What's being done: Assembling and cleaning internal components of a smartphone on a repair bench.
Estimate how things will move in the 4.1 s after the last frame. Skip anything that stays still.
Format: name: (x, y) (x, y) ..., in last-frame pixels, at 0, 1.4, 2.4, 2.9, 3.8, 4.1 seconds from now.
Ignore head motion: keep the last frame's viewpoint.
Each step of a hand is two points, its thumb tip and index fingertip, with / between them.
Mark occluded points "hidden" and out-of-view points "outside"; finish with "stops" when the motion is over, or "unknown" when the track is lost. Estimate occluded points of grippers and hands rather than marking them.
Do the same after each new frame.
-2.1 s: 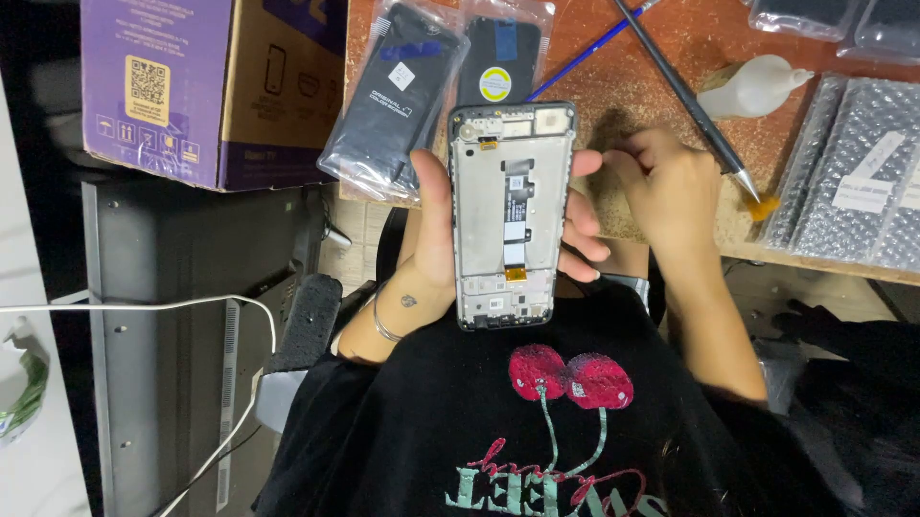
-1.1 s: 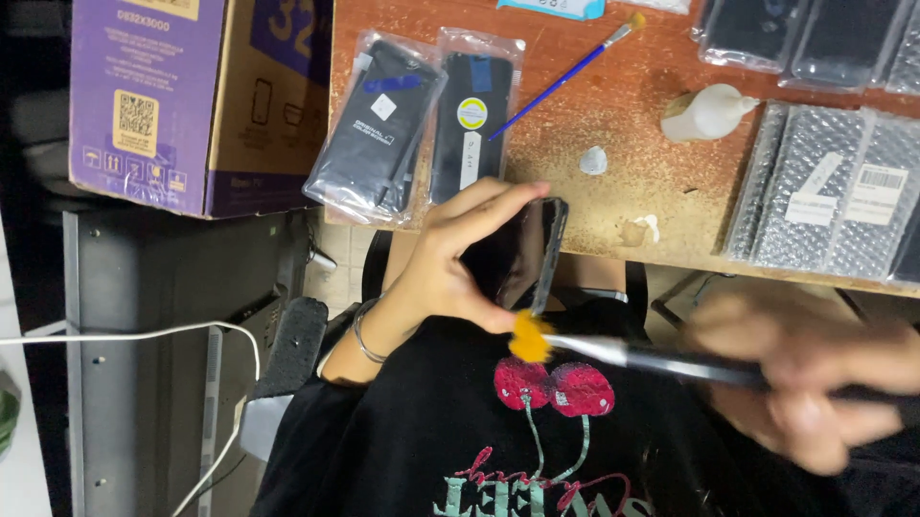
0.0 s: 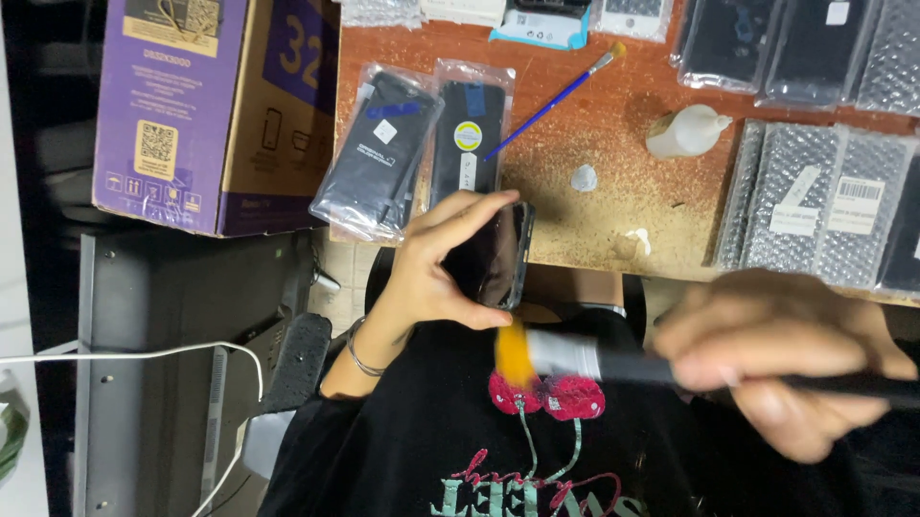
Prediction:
phone frame with cracked screen: (494, 258) (471, 220) (486, 200) (475, 174) (455, 166) (454, 169)
large black brush with yellow bristles: (704, 373) (751, 336) (732, 373) (717, 334) (729, 315) (732, 387)
left hand: (513, 324)/(509, 196) (425, 238)/(515, 150) (412, 161)/(542, 132) (403, 137)/(516, 111) (384, 136)/(455, 97) (411, 137)/(440, 102)
right hand: (759, 358)/(698, 333) (683, 316)/(660, 260) (615, 319)/(579, 291) (629, 288)/(598, 272) (672, 283)/(636, 254) (621, 312)/(592, 305)

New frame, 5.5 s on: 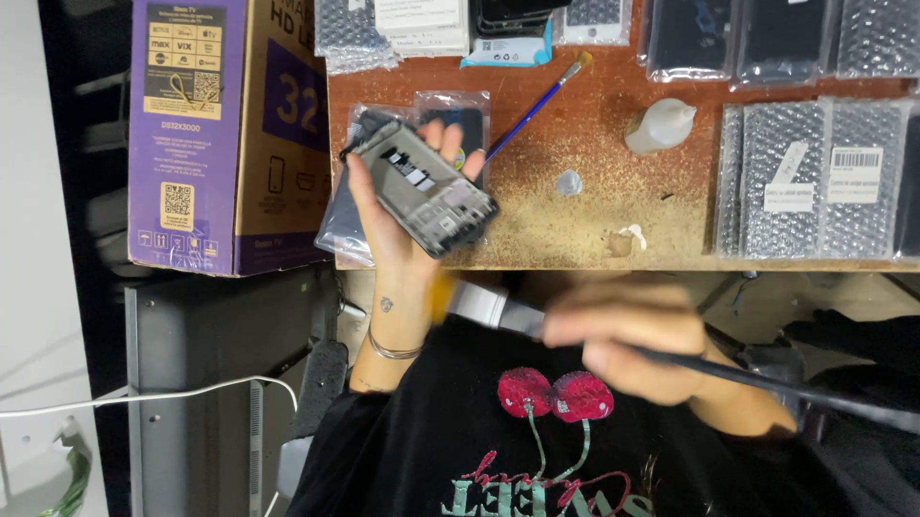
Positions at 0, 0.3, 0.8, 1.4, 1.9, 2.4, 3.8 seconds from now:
phone frame with cracked screen: (420, 187) (434, 188) (447, 210) (452, 221) (458, 211) (405, 214) (473, 258)
large black brush with yellow bristles: (661, 355) (675, 338) (639, 307) (595, 245) (597, 355) (610, 214) (589, 177)
left hand: (348, 158)/(418, 132) (399, 164)/(426, 152) (435, 189)/(446, 162) (411, 191)/(506, 180) (410, 180)/(515, 168) (379, 204)/(406, 163) (357, 216)/(484, 165)
right hand: (592, 333)/(548, 315) (622, 325)/(591, 314) (568, 292)/(543, 280) (567, 249)/(545, 233) (544, 312)/(525, 307) (619, 199)/(596, 184) (533, 270)/(528, 266)

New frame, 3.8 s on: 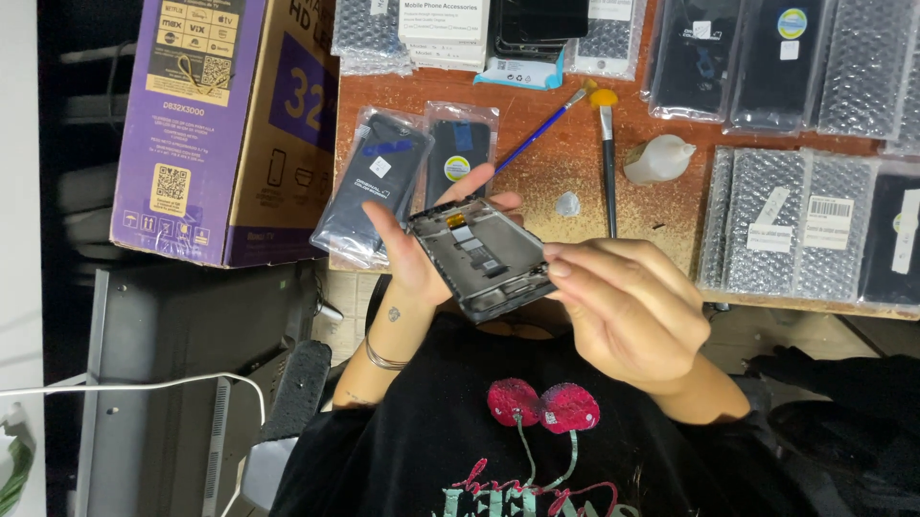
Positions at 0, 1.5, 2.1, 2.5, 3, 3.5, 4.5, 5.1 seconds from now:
phone frame with cracked screen: (482, 258) (472, 250) (466, 324) (414, 306) (311, 321) (459, 250) (638, 274) (589, 254)
left hand: (363, 209)/(492, 170) (421, 341)/(368, 144) (400, 352)/(445, 206) (408, 367)/(411, 268) (331, 382)/(285, 274) (461, 302)/(437, 171) (531, 277)/(548, 239) (556, 286)/(562, 289)
right hand: (549, 273)/(544, 268) (556, 308)/(601, 214) (548, 316)/(504, 294) (501, 293)/(485, 348) (455, 341)/(443, 266) (481, 304)/(511, 218) (605, 309)/(672, 242) (581, 298)/(639, 228)

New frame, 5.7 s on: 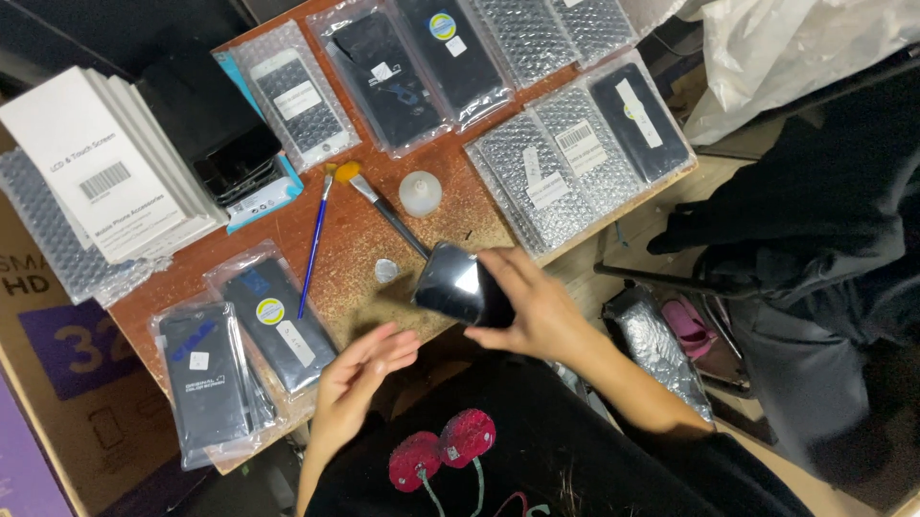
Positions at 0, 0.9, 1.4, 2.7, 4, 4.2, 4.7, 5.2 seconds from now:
phone frame with cracked screen: (467, 287) (554, 236) (462, 313) (425, 331) (457, 319) (432, 323) hidden hidden
bagged black screen with long white label: (638, 118) (638, 118) (638, 118) (638, 118) (529, 247) (466, 308) (673, 110) (650, 121)
left hand: (385, 366)/(397, 326) outside/(428, 482) (387, 400)/(415, 357) (422, 363)/(446, 372) (449, 351)/(464, 357) (451, 349)/(466, 333) (438, 342)/(439, 305) (394, 355)/(397, 328)
right hand: (465, 335)/(476, 254) (543, 287)/(583, 203) (464, 366)/(477, 276) (513, 245)/(539, 186) (579, 254)/(564, 264) (499, 317)/(491, 302) (670, 155)/(696, 99) (665, 136)/(671, 106)

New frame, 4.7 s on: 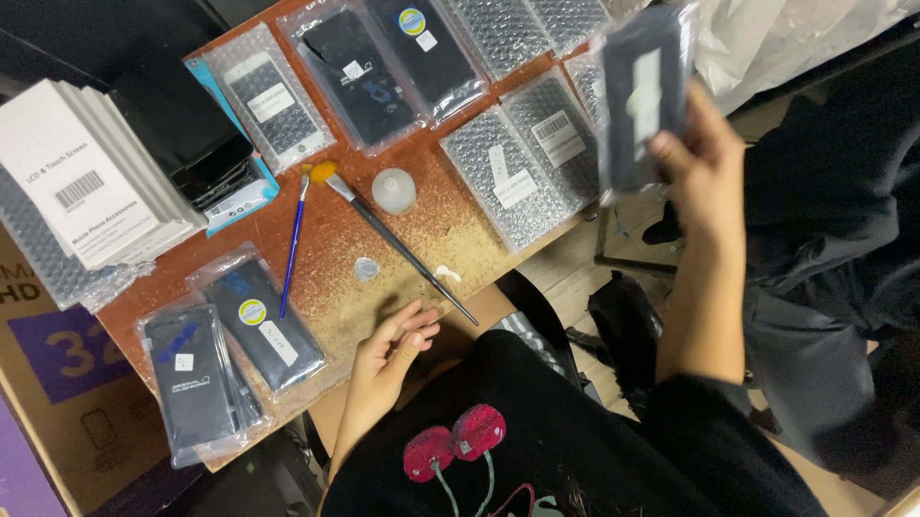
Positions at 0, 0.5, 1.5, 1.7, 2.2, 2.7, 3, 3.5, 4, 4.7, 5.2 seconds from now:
bagged black screen with long white label: (645, 98) (639, 107) (603, 127) stops
black LCD panel with flex cable: (180, 112) (180, 112) (170, 127) (170, 128) (132, 370) (171, 382) (158, 388) (165, 408) (146, 414) (148, 414) (196, 356)
left hand: (418, 340)/(419, 303) (375, 355)/(379, 328) (248, 446)/(258, 412) (230, 425)/(244, 397) (150, 434)/(167, 349) (225, 415)/(193, 373) (154, 466)/(157, 370) (190, 455)/(152, 380) (221, 437)/(138, 393) (223, 421)/(139, 388) (216, 407)/(124, 399)
right hand: (645, 144)/(669, 85) (649, 125)/(655, 94) (214, 142)/(238, 126) (210, 136)/(222, 143) (229, 452)/(220, 446) (261, 456)/(251, 394) (255, 457)/(230, 392) (260, 474)/(238, 408) (245, 453)/(270, 423) (252, 444)/(288, 418) (310, 336)/(323, 342)

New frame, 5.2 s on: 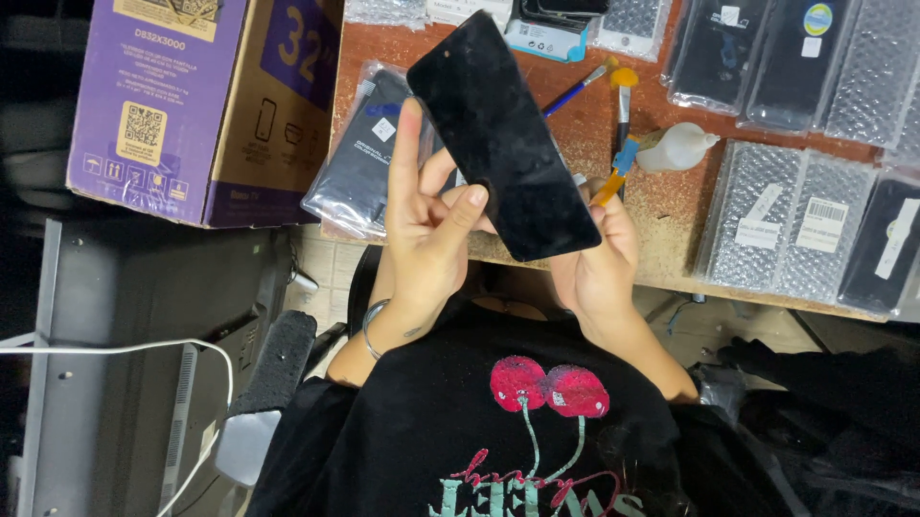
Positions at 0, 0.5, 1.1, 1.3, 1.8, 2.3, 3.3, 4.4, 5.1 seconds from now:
large black brush with yellow bristles: (622, 144) (622, 144) (622, 144) (622, 144) (622, 144) (622, 144) (611, 222) (636, 299) (623, 311)
black LCD panel with flex cable: (503, 138) (492, 141) (492, 152) (491, 155) (499, 169) (453, 221) (453, 215) (470, 207) (486, 208)
left hand: (473, 193)/(403, 119) (474, 210)/(416, 144) (481, 219)/(450, 163) (477, 217)/(452, 159) (477, 223)/(462, 170) (396, 242)/(519, 189) (380, 190)/(523, 179) (421, 212)/(511, 155) (429, 211)/(540, 182)
right hand: (600, 205)/(583, 217) (608, 194)/(578, 160) (579, 217)/(567, 220) (575, 222)/(561, 228) (569, 235)/(564, 228) (533, 237)/(534, 226) (631, 246)/(619, 221) (824, 425)/(723, 373) (821, 457)/(705, 414)

